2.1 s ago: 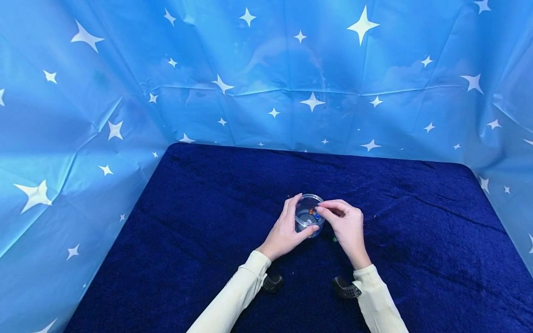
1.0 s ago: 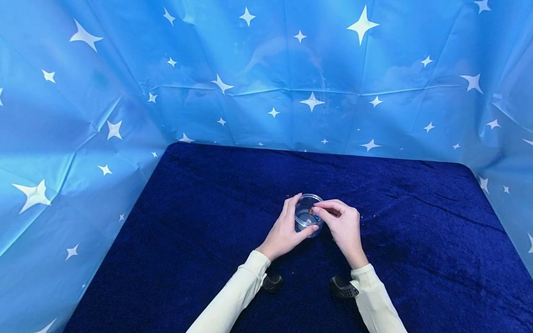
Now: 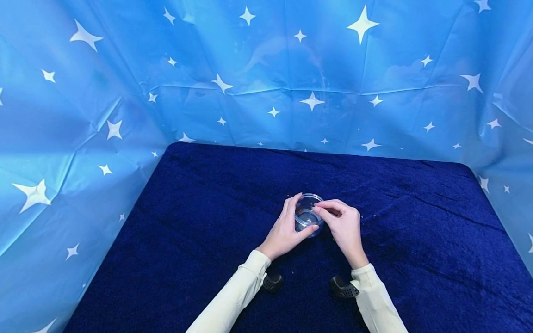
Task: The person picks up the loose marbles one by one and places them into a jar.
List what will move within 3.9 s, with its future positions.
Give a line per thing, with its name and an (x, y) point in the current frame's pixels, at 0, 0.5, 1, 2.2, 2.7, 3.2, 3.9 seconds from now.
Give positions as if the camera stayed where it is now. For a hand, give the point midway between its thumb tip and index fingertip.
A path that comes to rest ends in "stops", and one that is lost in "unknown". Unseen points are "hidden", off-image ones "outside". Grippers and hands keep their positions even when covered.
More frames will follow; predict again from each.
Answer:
right hand: (297, 202) (299, 201) (305, 201) (317, 209) (316, 216) (315, 221) (313, 223)

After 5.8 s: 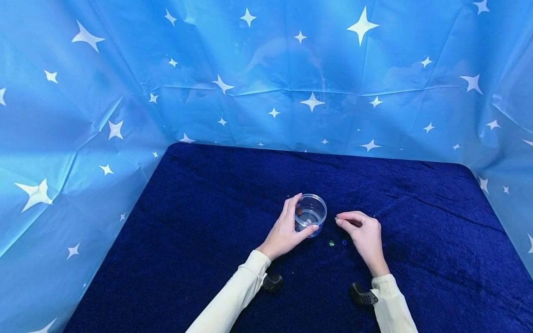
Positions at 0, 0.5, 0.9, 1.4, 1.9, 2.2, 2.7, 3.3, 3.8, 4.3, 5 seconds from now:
clear teal marble: (336, 218) (334, 212) (329, 209) (321, 208) (318, 206) (317, 205) (316, 205) (314, 205) (313, 205) (313, 205) hidden
right hand: (315, 212) (314, 207) (309, 204) (302, 202) (301, 202) stops

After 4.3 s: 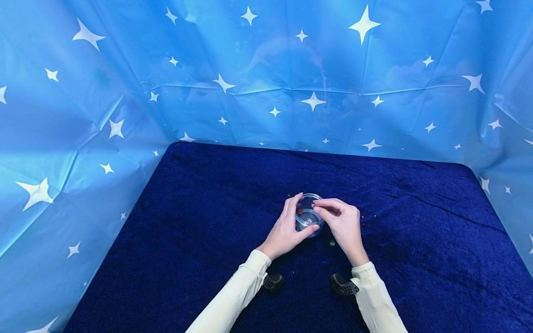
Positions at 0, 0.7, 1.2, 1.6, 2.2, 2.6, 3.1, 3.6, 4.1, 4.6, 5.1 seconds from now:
right hand: (296, 200) (298, 199) (308, 200) (311, 204) (313, 212) (316, 216) (317, 221) (315, 226) (318, 230) (320, 232) (322, 228)

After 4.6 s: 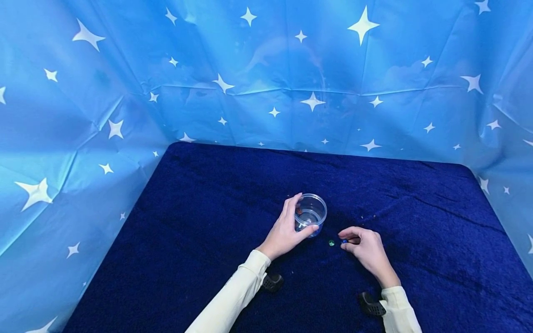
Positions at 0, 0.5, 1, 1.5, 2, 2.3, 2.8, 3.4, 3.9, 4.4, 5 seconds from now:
dark blue marble: (344, 241) (344, 236) (343, 227) (343, 217) (332, 213) (330, 210) (328, 208) (325, 207) (322, 204) stops
right hand: (319, 233) (321, 229) (322, 221) (321, 212) (312, 208) (311, 205) (308, 203) (306, 202) (304, 200) stops

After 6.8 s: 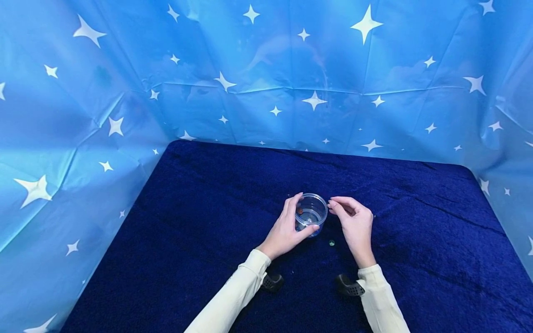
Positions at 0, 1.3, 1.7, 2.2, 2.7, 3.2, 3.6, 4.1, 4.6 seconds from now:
right hand: (311, 197) (313, 209) (313, 214) (311, 220) (309, 227) (309, 234) stops

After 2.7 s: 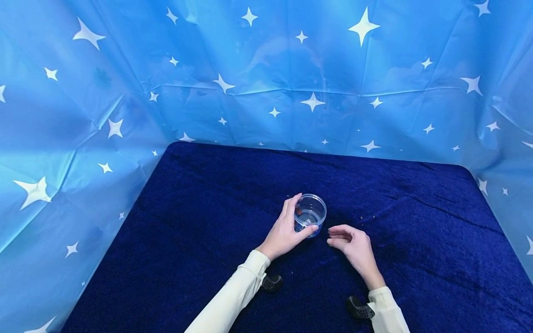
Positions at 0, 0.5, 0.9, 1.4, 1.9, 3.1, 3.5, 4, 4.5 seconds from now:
green marble: (331, 243) (331, 243) (331, 244) (330, 244) (330, 242) (331, 235) (330, 232) (329, 228) (330, 220)
right hand: (308, 228) (308, 234) (308, 236) (307, 235) (307, 234) (309, 228) (309, 225) (309, 222) (310, 214)

